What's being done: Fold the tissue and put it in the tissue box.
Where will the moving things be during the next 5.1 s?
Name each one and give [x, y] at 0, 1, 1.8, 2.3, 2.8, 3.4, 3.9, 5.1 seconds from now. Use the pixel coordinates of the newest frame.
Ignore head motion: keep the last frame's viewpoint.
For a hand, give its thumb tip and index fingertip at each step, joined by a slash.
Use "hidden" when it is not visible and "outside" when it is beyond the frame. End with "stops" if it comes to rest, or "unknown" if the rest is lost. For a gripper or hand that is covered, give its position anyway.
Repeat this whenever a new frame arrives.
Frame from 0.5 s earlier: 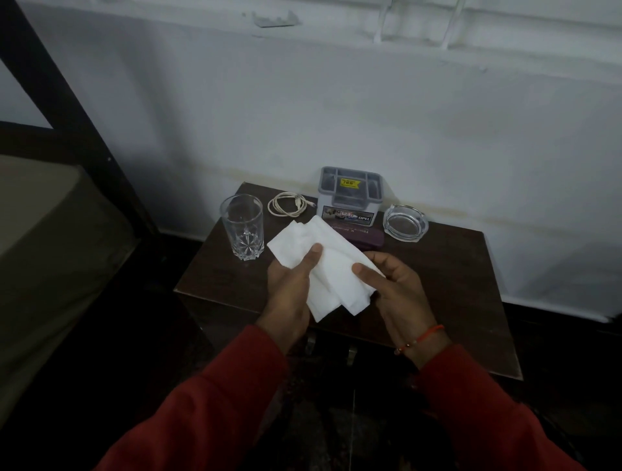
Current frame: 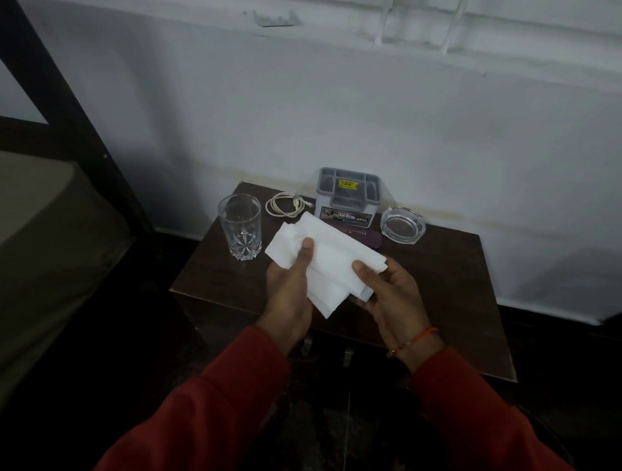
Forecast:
folded white tissue: [343, 254] [386, 180] [372, 177] stops
folded white tissue: [299, 264] [318, 277] [328, 243] [331, 235] [342, 224] [365, 158] [341, 171] [310, 173]
folded white tissue: hidden hidden hidden hidden [337, 254] [326, 249] [323, 254] [348, 143]
left hand: [313, 241]/[308, 236] [314, 249]/[316, 244] [298, 228]/[323, 225] [315, 232]/[327, 225] [342, 252]/[328, 217] [330, 261]/[319, 229] [324, 263]/[316, 232] [305, 233]/[305, 231]
right hand: [356, 261]/[358, 252] [407, 160]/[408, 151] [350, 252]/[347, 248] [368, 234]/[358, 229] [385, 227]/[376, 223] [380, 169]/[388, 161] [346, 165]/[352, 153] [367, 128]/[369, 118]

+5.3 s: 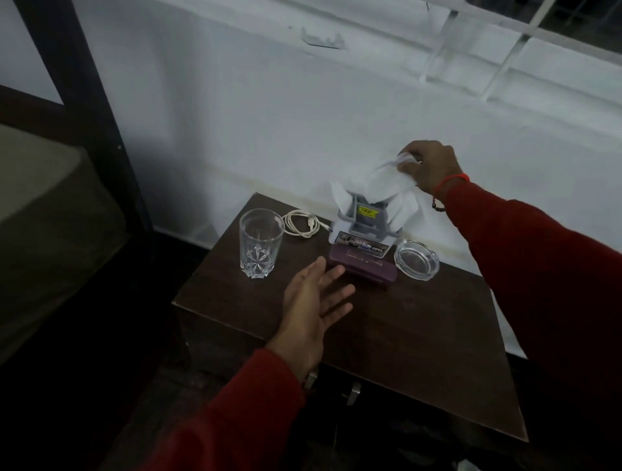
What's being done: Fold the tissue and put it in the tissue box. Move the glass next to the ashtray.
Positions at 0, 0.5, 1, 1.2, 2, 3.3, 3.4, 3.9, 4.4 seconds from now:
folded white tissue: [383, 181] [379, 190] [372, 191] [374, 189] [368, 201] hidden hidden [375, 194] [375, 194]
clear drinking glass: [259, 244] [259, 244] [259, 244] [259, 244] [259, 244] [259, 244] [259, 244] [263, 241] [432, 246]
left hand: [326, 260]/[327, 260] [328, 257]/[335, 262] [328, 257]/[335, 262] [333, 258]/[338, 263] [334, 259]/[339, 265] [325, 260]/[332, 264] [313, 265]/[317, 263] [300, 278]/[296, 264] [315, 277]/[310, 266]
right hand: [402, 165]/[402, 160] [393, 172]/[385, 170] [390, 178]/[377, 176] [403, 168]/[386, 166] [377, 199]/[364, 199] [342, 179]/[345, 175] [301, 196]/[308, 173] [257, 247]/[265, 198] [431, 231]/[461, 199]

